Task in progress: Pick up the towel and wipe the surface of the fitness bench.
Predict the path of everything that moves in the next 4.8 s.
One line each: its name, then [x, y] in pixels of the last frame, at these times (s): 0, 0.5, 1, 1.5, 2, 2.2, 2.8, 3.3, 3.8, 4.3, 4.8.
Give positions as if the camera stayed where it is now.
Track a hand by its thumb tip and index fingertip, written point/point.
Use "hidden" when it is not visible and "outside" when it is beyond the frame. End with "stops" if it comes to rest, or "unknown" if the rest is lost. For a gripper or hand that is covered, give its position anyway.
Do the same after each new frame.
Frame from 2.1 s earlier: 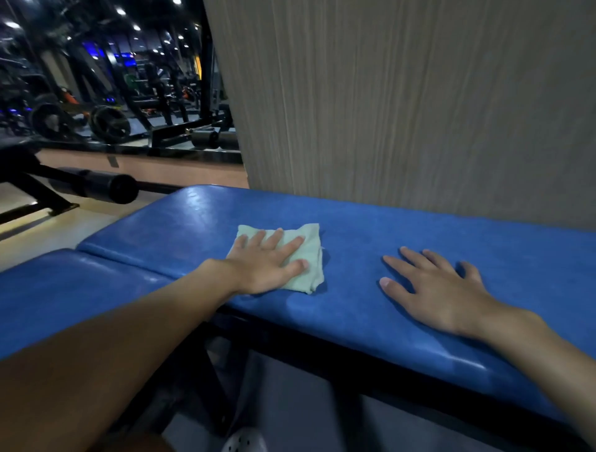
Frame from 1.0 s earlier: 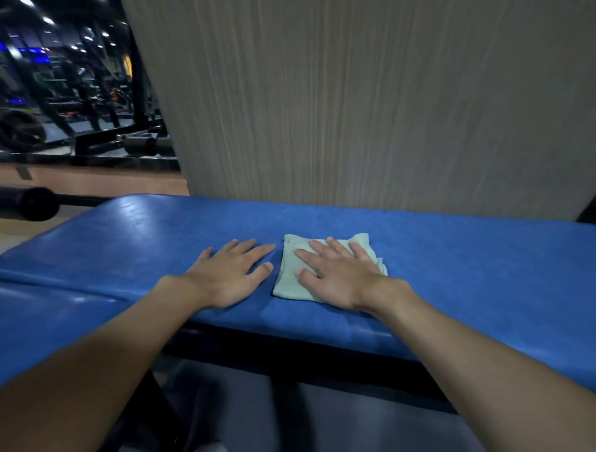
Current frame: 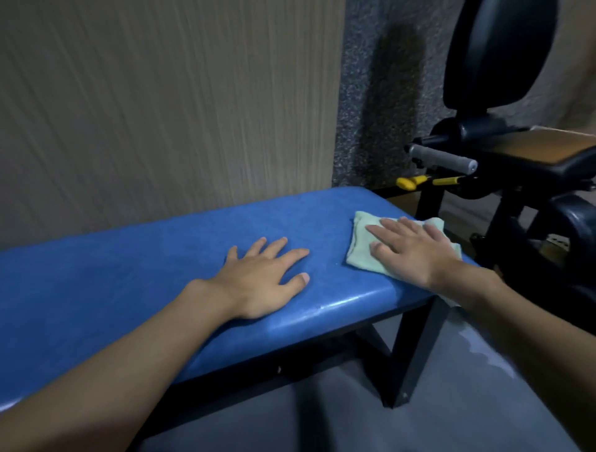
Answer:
light green towel: [400, 250] [427, 270] [297, 298] [94, 342] outside outside outside outside outside outside outside
left hand: [305, 274]/[306, 247] [288, 279]/[291, 249] [163, 321]/[173, 283] outside outside outside outside outside outside outside outside
right hand: [373, 242]/[367, 222] [399, 261]/[393, 237] [256, 310]/[261, 270] outside/[49, 322] outside outside outside outside outside outside outside

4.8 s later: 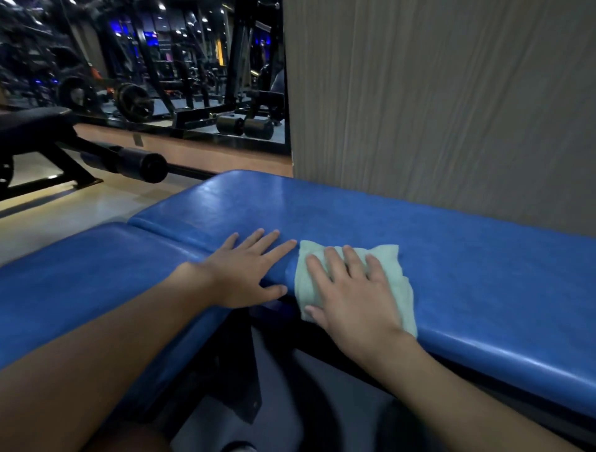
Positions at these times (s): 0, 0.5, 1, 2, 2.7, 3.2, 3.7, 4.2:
light green towel: [354, 284] [427, 315] [477, 333] outside outside outside outside outside
left hand: [287, 287]/[293, 237] [334, 310]/[348, 252] [373, 324]/[376, 259] [583, 404]/[557, 319] outside outside outside outside
right hand: [311, 312]/[318, 261] [375, 340]/[387, 285] [417, 357]/[429, 298] outside outside outside outside outside

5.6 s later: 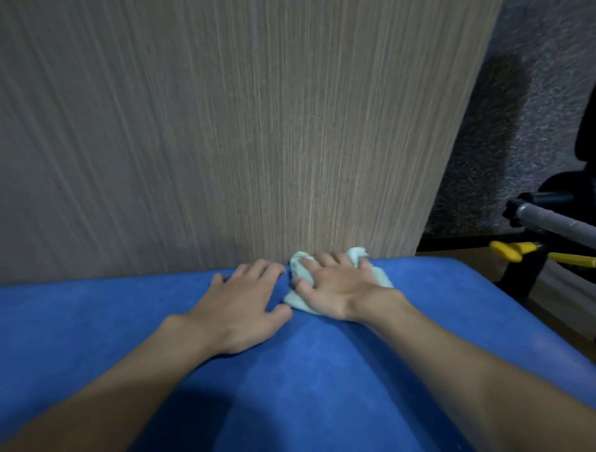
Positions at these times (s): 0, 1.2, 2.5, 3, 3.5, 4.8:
light green towel: [335, 281] [318, 283] [177, 289] [149, 293] [109, 298] outside
left hand: [290, 303]/[286, 274] [355, 287]/[342, 263] [212, 292]/[209, 269] [177, 295]/[187, 265] [130, 302]/[156, 269] outside
right hand: [297, 276]/[301, 261] [369, 282]/[353, 262] [251, 301]/[256, 277] [247, 307]/[254, 286] [188, 301]/[204, 278] outside

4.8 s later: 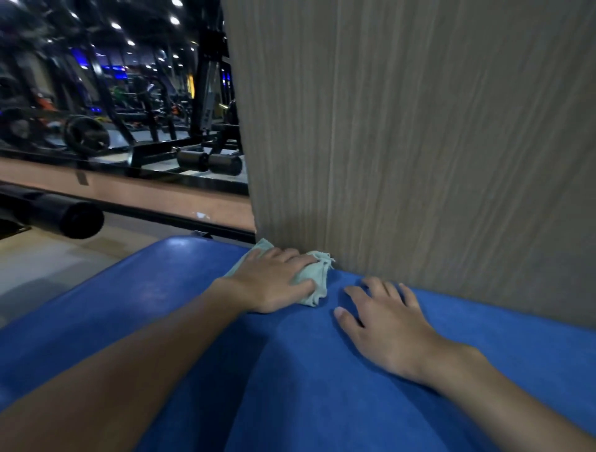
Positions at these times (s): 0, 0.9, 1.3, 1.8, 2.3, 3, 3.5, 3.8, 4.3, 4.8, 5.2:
light green towel: [282, 273] [190, 243] [128, 269] [20, 344] outside outside outside outside outside outside outside
left hand: [312, 282]/[316, 257] [202, 238]/[193, 230] [142, 268]/[131, 250] [64, 349]/[56, 309] outside/[59, 382] unknown
right hand: [336, 304]/[340, 288] [210, 300]/[230, 272] [153, 325]/[175, 316] [93, 413]/[130, 390] [31, 451]/[147, 345] outside outside unknown

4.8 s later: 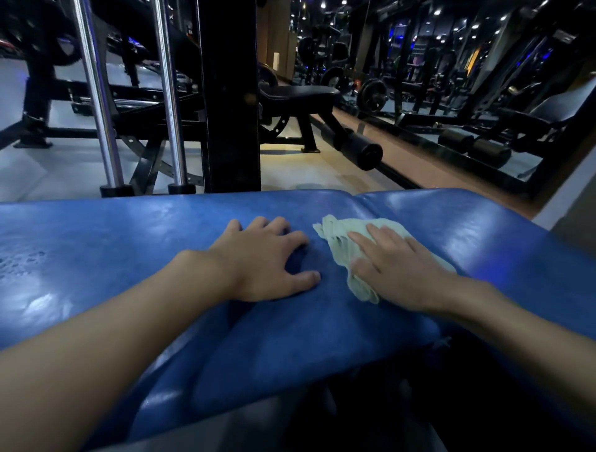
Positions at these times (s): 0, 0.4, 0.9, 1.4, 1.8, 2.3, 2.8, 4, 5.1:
light green towel: [374, 254] [367, 248] [326, 205] [385, 303] [324, 217] [329, 226] [372, 300] [353, 303] [331, 295]
left hand: [321, 273]/[309, 245] [308, 273]/[298, 240] [308, 272]/[297, 239] [290, 280]/[282, 245] [282, 279]/[278, 241] [285, 279]/[278, 245] [263, 274]/[259, 241] [250, 273]/[250, 239] [231, 269]/[232, 237]
right hand: [350, 256]/[350, 228] [339, 250]/[339, 223] [308, 204]/[311, 189] [369, 310]/[351, 256] [295, 218]/[295, 202] [299, 228]/[299, 207] [334, 303]/[322, 255] [317, 310]/[305, 260] [295, 304]/[284, 256]

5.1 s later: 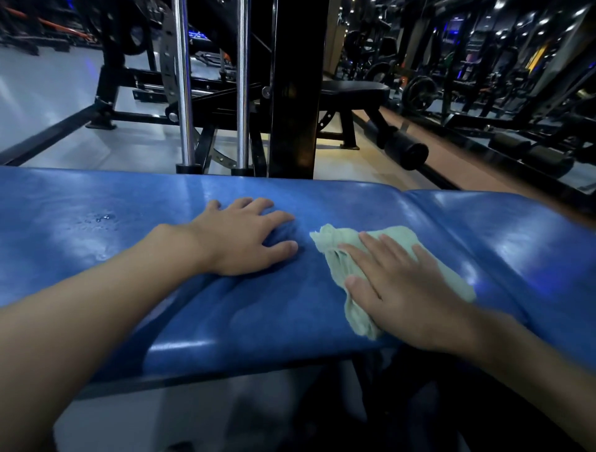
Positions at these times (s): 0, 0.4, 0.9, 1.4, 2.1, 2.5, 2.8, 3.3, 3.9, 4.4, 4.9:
light green towel: [386, 275] [353, 231] [329, 199] [361, 273] [314, 209] [338, 291] [339, 281] [287, 197] [306, 278] [283, 210] [280, 228]
left hand: [297, 243]/[294, 216] [285, 247]/[283, 220] [283, 246]/[282, 222] [264, 245]/[265, 221] [263, 243]/[260, 220] [288, 229]/[286, 205] [384, 285]/[353, 267] [317, 196]/[305, 176] [345, 290]/[332, 242] [316, 214]/[309, 192] [317, 233]/[313, 206]
right hand: [357, 277]/[341, 238] [321, 227]/[318, 209] [303, 199]/[305, 183] [330, 271]/[317, 233] [282, 208]/[286, 189] [310, 270]/[302, 246] [397, 241]/[402, 269] [370, 236]/[357, 219] [370, 238]/[358, 224] [353, 245]/[347, 221] [356, 247]/[347, 220]

